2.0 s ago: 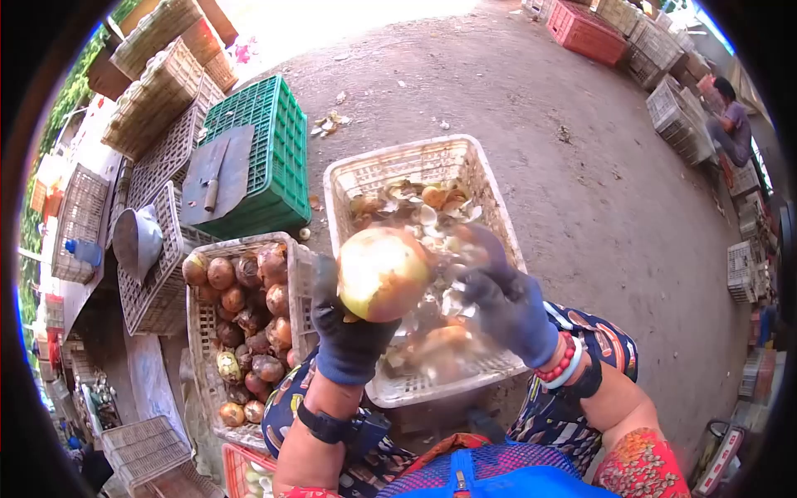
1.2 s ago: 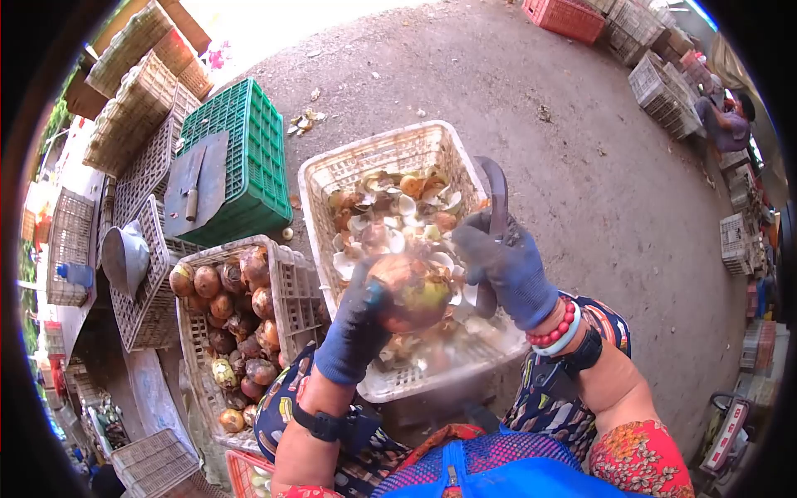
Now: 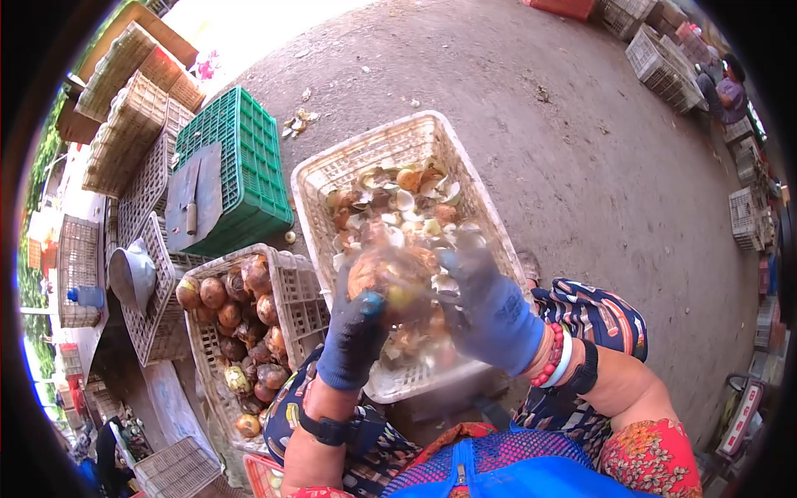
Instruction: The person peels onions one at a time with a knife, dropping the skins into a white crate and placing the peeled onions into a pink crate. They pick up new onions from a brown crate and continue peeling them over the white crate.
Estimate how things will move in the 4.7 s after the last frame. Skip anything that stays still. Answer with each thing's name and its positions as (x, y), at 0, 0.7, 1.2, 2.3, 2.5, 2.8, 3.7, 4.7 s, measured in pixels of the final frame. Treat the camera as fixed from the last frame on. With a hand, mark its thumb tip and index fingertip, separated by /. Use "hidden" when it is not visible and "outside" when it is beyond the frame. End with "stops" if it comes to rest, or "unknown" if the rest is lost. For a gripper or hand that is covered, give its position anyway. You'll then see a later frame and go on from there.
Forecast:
large yellow-brown onion: (387, 285) (396, 293) (397, 313) (406, 320) (399, 312) (386, 307) (323, 260) (379, 277)
curved peeling knife: (468, 253) (419, 294) (418, 282) (429, 282) (437, 274) (454, 264) (415, 330) (442, 245)
left hand: (373, 294)/(380, 256) (395, 307)/(385, 265) (378, 331)/(384, 283) (369, 336)/(390, 281) (350, 320)/(386, 281) (325, 314)/(370, 272) (285, 274)/(312, 236) (342, 289)/(381, 257)
right hand: (452, 304)/(443, 253) (440, 291)/(430, 257) (430, 282)/(417, 263) (434, 319)/(438, 318) (444, 304)/(448, 296) (444, 298)/(447, 310) (406, 341)/(411, 334) (425, 281)/(410, 221)

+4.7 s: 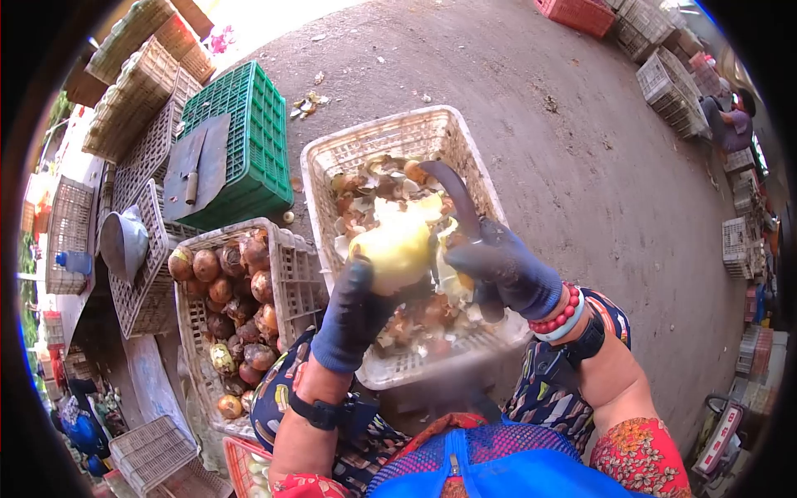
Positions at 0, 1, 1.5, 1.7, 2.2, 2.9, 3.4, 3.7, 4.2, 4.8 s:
large yellow-brown onion: (394, 254) (395, 275) (396, 295) (416, 270) (433, 242) (426, 256) (430, 259) (440, 263) (439, 272) (446, 264)
curved peeling knife: (467, 224) (432, 215) (455, 223) (466, 226) (485, 233) (468, 239) (469, 240) (474, 237) (468, 239) (462, 237)
left hand: (359, 262)/(395, 236) (338, 246)/(339, 235) (305, 227)/(320, 237) (335, 227)/(301, 228) (434, 280)/(405, 220) (431, 293)/(402, 235) (412, 293)/(404, 241) (405, 289)/(409, 248) (415, 297)/(418, 246) (395, 272)/(387, 247)
right hand: (454, 254)/(433, 201) (429, 251)/(409, 213) (429, 250)/(387, 272) (445, 234)/(405, 245) (458, 238)/(430, 236) (438, 254)/(433, 249) (438, 252)/(433, 237) (452, 256)/(435, 259) (455, 262)/(436, 257) (472, 235)/(435, 251)

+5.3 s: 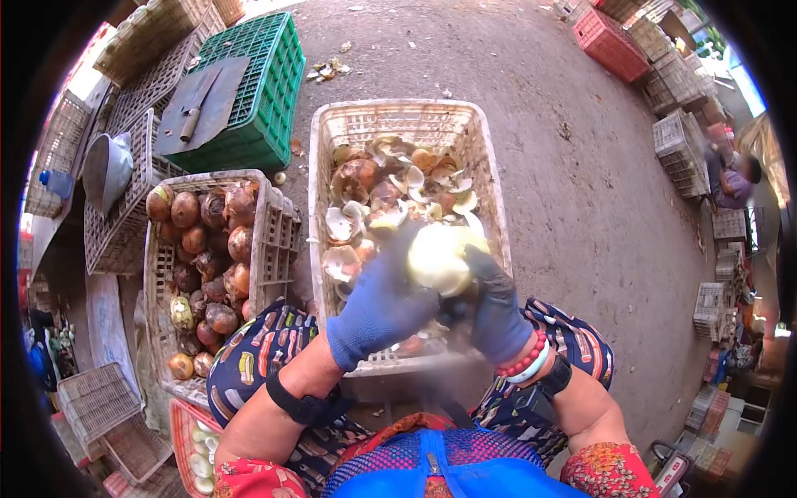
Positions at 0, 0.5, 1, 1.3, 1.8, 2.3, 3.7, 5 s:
large yellow-brown onion: (445, 258) (441, 262) (435, 262) (453, 257) (439, 287) (422, 299) (398, 261) (406, 254)
curved peeling knife: (476, 232) (474, 229) (472, 227) hidden hidden hidden (482, 236) (496, 212)
left hand: (433, 294)/(426, 225) (416, 294)/(418, 228) (410, 282)/(412, 232) (397, 266)/(413, 234) (410, 252)/(418, 240) (412, 243)/(406, 225) (370, 218)/(407, 220) (355, 235)/(404, 220)
right hand: (476, 244)/(441, 249) (471, 249)/(435, 251) (469, 249)/(436, 244) (494, 235)/(442, 240) (465, 247)/(433, 247) (451, 278)/(409, 272) (483, 278)/(451, 234) (471, 231)/(467, 226)

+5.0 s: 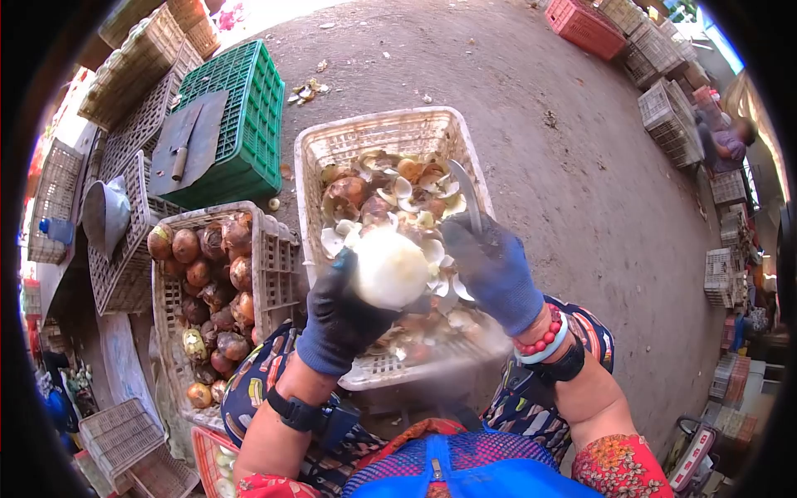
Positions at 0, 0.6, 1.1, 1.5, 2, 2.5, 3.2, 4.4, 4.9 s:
large yellow-brown onion: (390, 269) (376, 261) (355, 265) (386, 269) (283, 346) outside outside hidden hidden
curved peeling knife: (473, 217) (488, 202) (486, 205) (411, 245) (463, 223) (546, 302) (564, 243) (521, 302) (423, 304)
left hand: (337, 258)/(386, 236) (317, 245)/(371, 230) (307, 250)/(354, 234) (334, 256)/(382, 239) (236, 343)/(309, 309) outside outside outside (224, 386)/(225, 386)
right hand: (450, 239)/(447, 234) (467, 220)/(467, 206) (455, 222)/(462, 223) (404, 257)/(415, 210) (449, 244)/(450, 231) (537, 305)/(516, 301) (567, 233)/(540, 232) (503, 315)/(470, 287) (409, 323)/(409, 311)

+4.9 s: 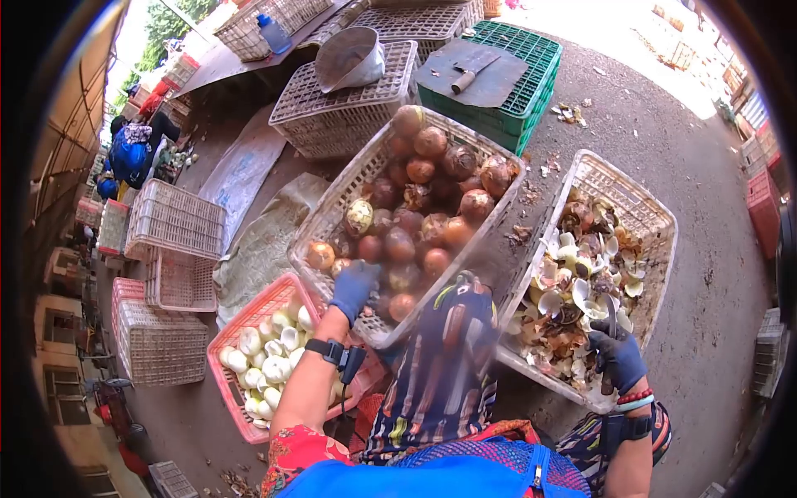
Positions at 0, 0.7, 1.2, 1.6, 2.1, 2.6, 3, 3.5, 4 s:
curved peeling knife: (611, 330) (586, 316) (611, 280) (662, 285) (661, 289) (660, 294) (660, 297) (650, 303) (653, 303)
mottled pale onion: (359, 218) (360, 214) (488, 196) (612, 280) (632, 278) (621, 267) (609, 259) (616, 273) (609, 271)
left hand: (375, 268)/(372, 269) (370, 216)/(344, 205) (471, 198)/(484, 172) (632, 273)/(632, 264) (624, 232)/(626, 241) (628, 233)/(630, 246) (605, 212)/(623, 235) (619, 226)/(623, 244) (609, 225)/(624, 245)
right hand: (596, 336)/(594, 329) (571, 320)/(570, 319) (591, 290)/(583, 273) (651, 307)/(642, 282) (649, 309)/(636, 294) (652, 292)/(645, 286) (665, 303)/(640, 321) (653, 304)/(628, 301) (656, 305)/(631, 309)

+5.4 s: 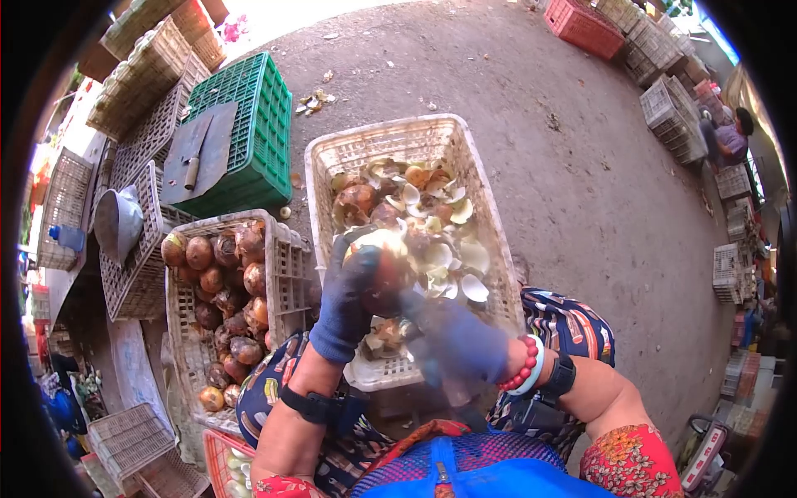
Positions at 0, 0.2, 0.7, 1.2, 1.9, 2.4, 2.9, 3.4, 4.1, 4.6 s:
curved peeling knife: (413, 311) (414, 300) (429, 277) (446, 249) (431, 259) (464, 229) (452, 264) (427, 264) (453, 242) (444, 265)
mottled pale onion: (379, 266) (379, 264) (385, 261) (400, 266) (342, 240) (407, 257) (412, 280) (361, 238) (379, 244) (396, 266)
left hand: (370, 253)/(371, 230) (371, 250)/(370, 225) (336, 241)/(369, 223) (388, 266)/(392, 233) (290, 226)/(329, 210) (365, 238)/(396, 224) (389, 261)/(398, 246) (315, 237)/(344, 220) (330, 242)/(351, 220) (383, 269)/(392, 243)
right hand: (407, 316)/(401, 305) (406, 311)/(399, 304) (418, 306)/(423, 277) (408, 302)/(419, 215) (403, 302)/(407, 239) (438, 264)/(438, 207) (447, 263)/(452, 252) (446, 267)/(446, 251) (435, 263)/(427, 217) (430, 287)/(419, 238)

